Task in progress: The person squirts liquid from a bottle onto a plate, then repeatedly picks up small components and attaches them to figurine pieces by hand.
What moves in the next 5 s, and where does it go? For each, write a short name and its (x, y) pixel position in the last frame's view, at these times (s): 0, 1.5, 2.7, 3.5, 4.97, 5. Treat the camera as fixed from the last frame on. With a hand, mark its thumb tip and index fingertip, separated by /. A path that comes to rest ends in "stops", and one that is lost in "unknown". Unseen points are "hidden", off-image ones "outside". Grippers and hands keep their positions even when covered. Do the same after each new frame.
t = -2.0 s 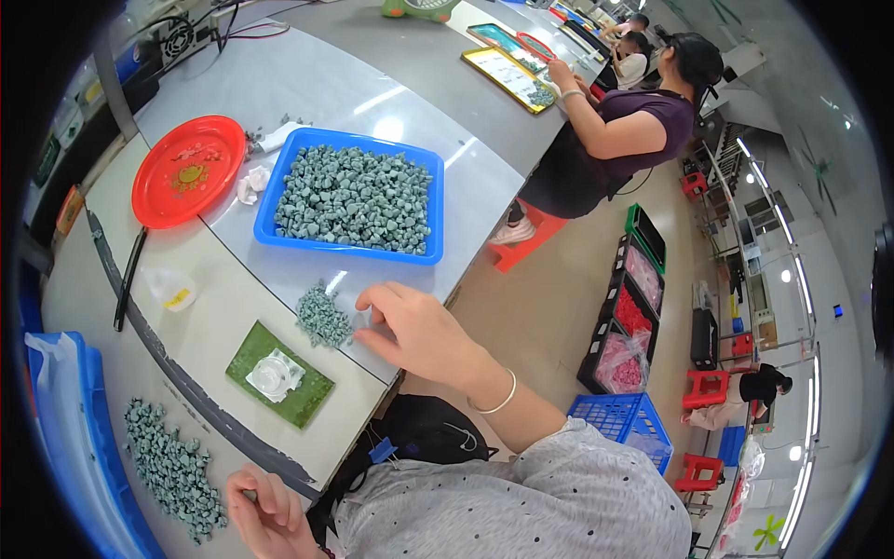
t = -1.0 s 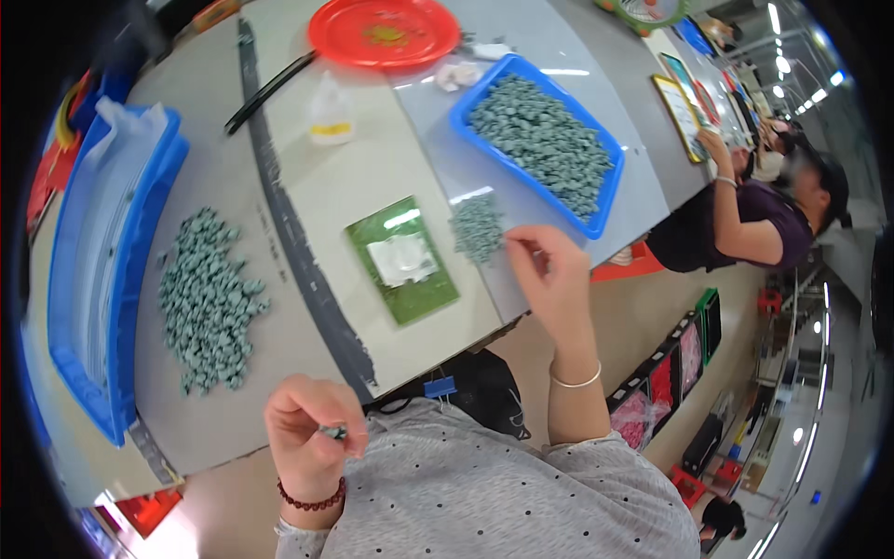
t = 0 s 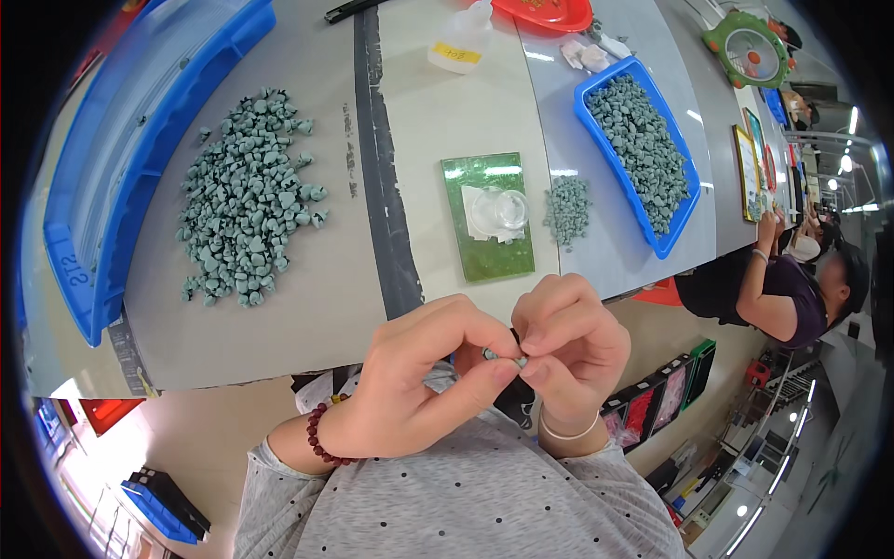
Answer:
teal and black figurine piece: (490, 355) (468, 350) (462, 379) (473, 384) hidden hidden
tiny teal component: (521, 362) hidden (479, 376) (482, 381) hidden hidden
left hand: (493, 369)/(498, 357) (479, 363)/(479, 361) (450, 387)/(422, 377) (448, 394)/(421, 366) (308, 291)/(272, 199) (317, 289)/(291, 192)
right hand: (511, 366)/(522, 344) (560, 285)/(568, 285) (483, 366)/(484, 357) (467, 394)/(472, 351) (676, 182)/(684, 171) (676, 180)/(684, 168)

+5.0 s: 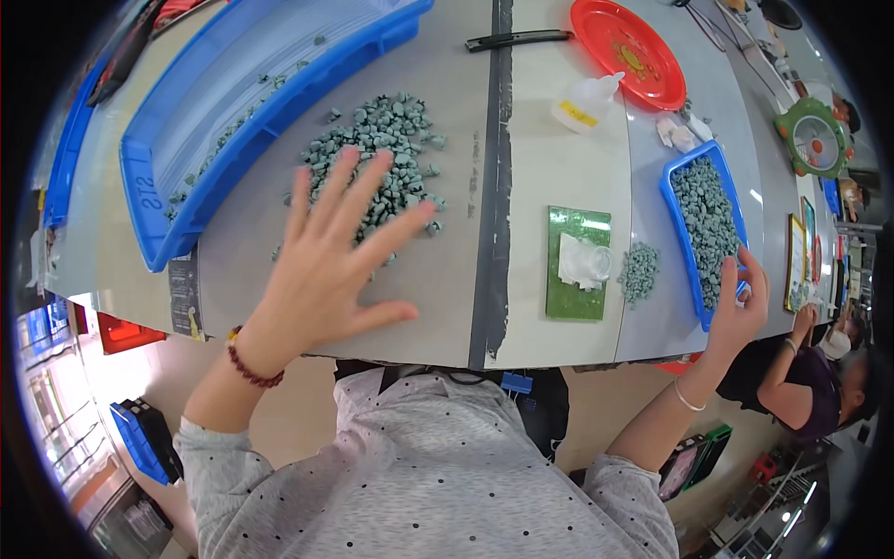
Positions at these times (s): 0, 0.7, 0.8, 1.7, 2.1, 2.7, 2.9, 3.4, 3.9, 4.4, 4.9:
handful of teal figurine pieces: hidden hidden (306, 147) (526, 370) (519, 384) (507, 367) (503, 361) (492, 345) (476, 354) (493, 379) (476, 389)
tiny teal component: hidden hidden hidden hidden (564, 397) (590, 332) (596, 313) (609, 271) (641, 354) (607, 395) (573, 411)
teal and black figurine piece: hidden hidden hidden hidden hidden hidden hidden hidden hidden (537, 387) (524, 411)
left hand: (410, 288)/(414, 196) (366, 104)/(342, 141) (308, 84)/(311, 124) (538, 336)/(548, 369) (551, 388)/(545, 400) (552, 393)/(539, 403) (540, 365)/(542, 385) (527, 333)/(536, 356) (513, 336)/(534, 368) (533, 408)/(543, 390) (527, 431)/(517, 393)
right hand: (730, 261)/(739, 250) (706, 330)/(699, 323) (702, 329)/(696, 323) (615, 364)/(629, 361) (560, 392)/(575, 384) (560, 390)/(572, 386) (623, 337)/(635, 333) (627, 274)/(627, 271) (635, 354)/(637, 348) (603, 397)/(603, 380) (579, 412)/(579, 395)

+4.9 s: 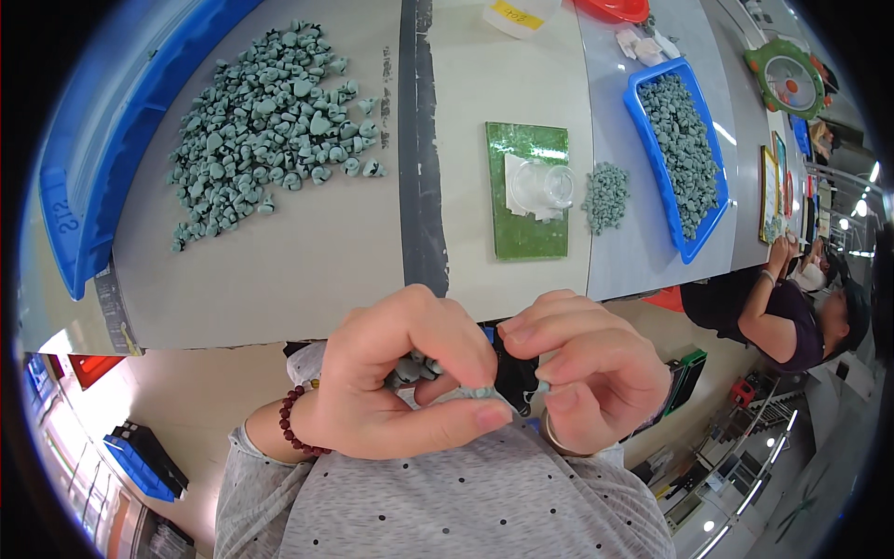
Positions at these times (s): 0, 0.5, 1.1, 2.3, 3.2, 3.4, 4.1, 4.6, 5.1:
handful of teal figurine pieces: (413, 370) (402, 386) hidden (452, 375) hidden hidden hidden hidden (449, 343)
tiny teal component: (543, 387) (576, 388) (520, 397) hidden hidden hidden hidden hidden hidden
teal and black figurine piece: (479, 393) (496, 401) (508, 401) (532, 407) hidden hidden hidden hidden hidden
tiny teal component: hidden hidden hidden hidden hidden hidden (511, 356) (516, 370) (555, 261)
left hand: (488, 415)/(466, 373) (490, 397)/(491, 378) (474, 401)/(476, 398) (513, 409)/(520, 370) (429, 272)/(441, 335) (445, 300)/(453, 347) (489, 354)/(493, 359) (486, 369)/(490, 376) (458, 347)/(500, 337)
right hand: (552, 388)/(550, 365) (558, 384)/(571, 368) (519, 393)/(536, 378) (508, 404)/(536, 369) (626, 233)/(627, 225) (627, 230)/(629, 224) (520, 348)/(534, 341) (520, 365)/(537, 358) (608, 229)/(618, 225)

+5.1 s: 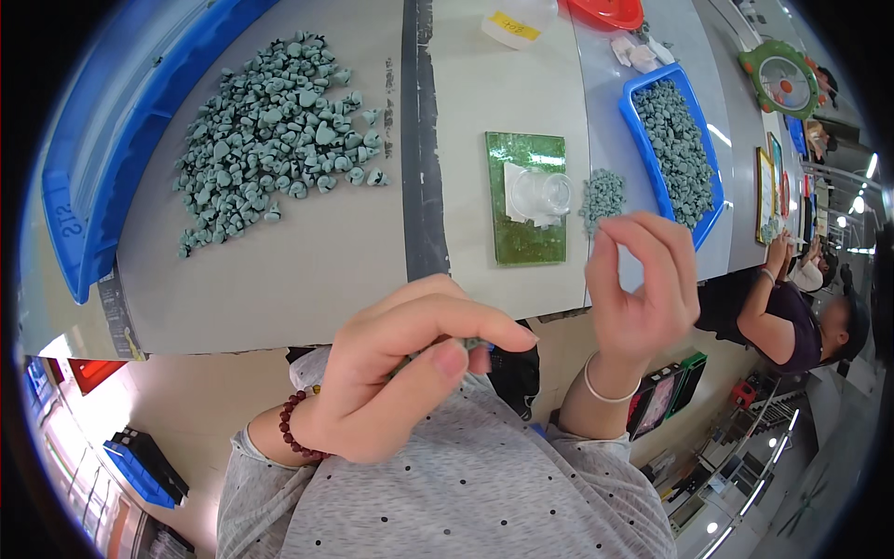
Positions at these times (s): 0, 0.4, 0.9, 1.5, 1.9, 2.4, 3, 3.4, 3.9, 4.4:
handful of teal figurine pieces: (454, 345) (406, 362) (396, 366) (395, 387) (394, 401) hidden hidden hidden (437, 366) (403, 336)
tiny teal component: (555, 265) (572, 203) (557, 370) (537, 390) (519, 387) (523, 391) hidden hidden hidden hidden
teal and black figurine piece: hidden (477, 353) (473, 381) (498, 404) (504, 390) (511, 395) (518, 393) (529, 410) (527, 384) hidden
left hand: (463, 348)/(503, 339) (465, 361)/(491, 338) (486, 419)/(451, 365) (493, 403)/(497, 379) (492, 407)/(470, 391) (484, 406)/(474, 400) (498, 408)/(481, 400) (492, 421)/(486, 406) (510, 409)/(474, 362) (373, 252)/(415, 290)
right hand: (606, 234)/(616, 230) (590, 213)/(595, 210) (544, 357)/(557, 347) (528, 380)/(542, 369) (525, 374)/(533, 367) (533, 378)/(542, 374) (524, 383)/(532, 383) (520, 417)/(570, 435) (508, 409)/(556, 360) (707, 181)/(720, 173)

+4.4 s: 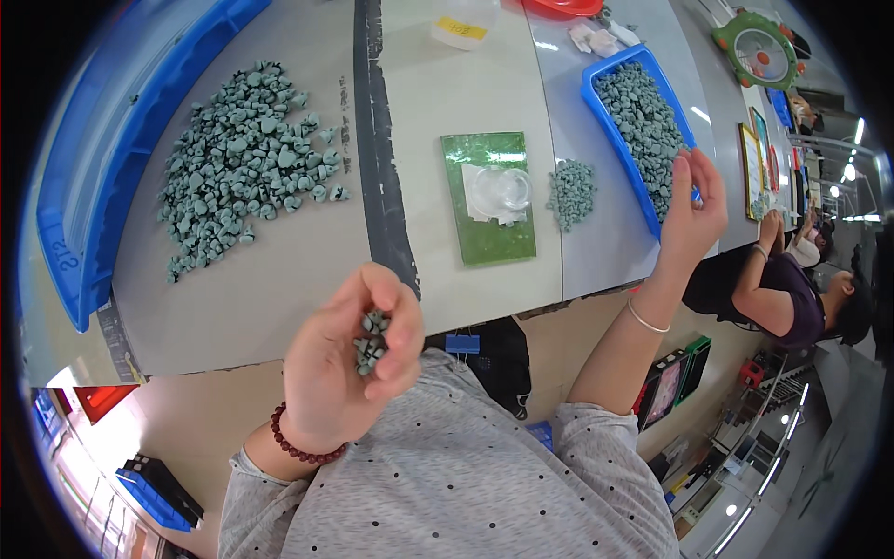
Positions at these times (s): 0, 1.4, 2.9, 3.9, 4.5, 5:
handful of teal figurine pieces: (372, 342) (423, 375) (357, 366) (353, 393) (354, 399) hidden
tiny teal component: hidden (489, 375) (534, 197) (478, 386) (460, 386) hidden
teal and black figurine piece: hidden hidden hidden (454, 379) (452, 395) (466, 417)
left hand: (337, 265)/(378, 298) (476, 375)/(465, 379) (421, 391)/(428, 362) (443, 409)/(421, 378) (446, 419)/(408, 388) (464, 437)/(434, 412)
right hand: (682, 160)/(695, 150) (491, 376)/(495, 370) (554, 203)/(555, 199) (480, 374)/(481, 363) (469, 386)/(473, 371) (471, 407)/(472, 392)

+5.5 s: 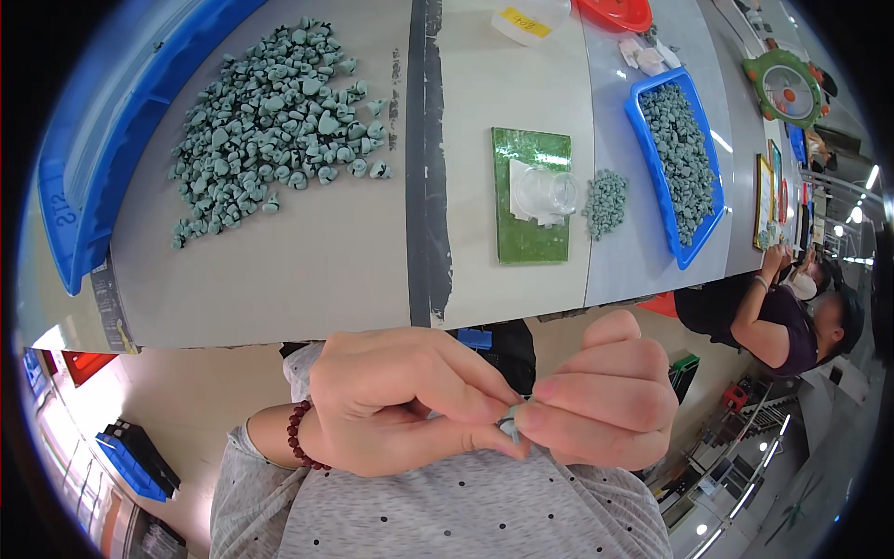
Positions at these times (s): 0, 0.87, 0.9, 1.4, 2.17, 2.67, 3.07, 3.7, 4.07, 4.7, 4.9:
handful of teal figurine pieces: hidden (384, 340) (384, 339) (400, 323) (431, 334) hidden hidden hidden (424, 319) (437, 353) (442, 366)
teal and black figurine piece: (511, 425) (696, 224) (696, 224) hidden hidden hidden hidden hidden hidden hidden hidden
tiny teal component: hidden hidden hidden hidden hidden (521, 369) hidden hidden hidden (577, 204) (576, 206)
left hand: (504, 443)/(475, 415) (403, 297)/(439, 335) (362, 254)/(406, 313) (385, 249)/(421, 306) (480, 331)/(488, 346) (498, 350)/(499, 361) (491, 340)/(474, 365) (488, 337)/(472, 359) (441, 266)/(443, 295) (447, 308)/(487, 342) (417, 340)/(473, 391)
right hand: (504, 408)/(516, 422) (665, 241)/(685, 224) (696, 206)/(708, 197) (633, 226)/(634, 220) (629, 260)/(633, 260) (519, 358)/(533, 356) (510, 362)/(521, 355) (505, 364)/(517, 348) (620, 264)/(630, 265) (595, 211)/(599, 207) (593, 213)/(597, 210)

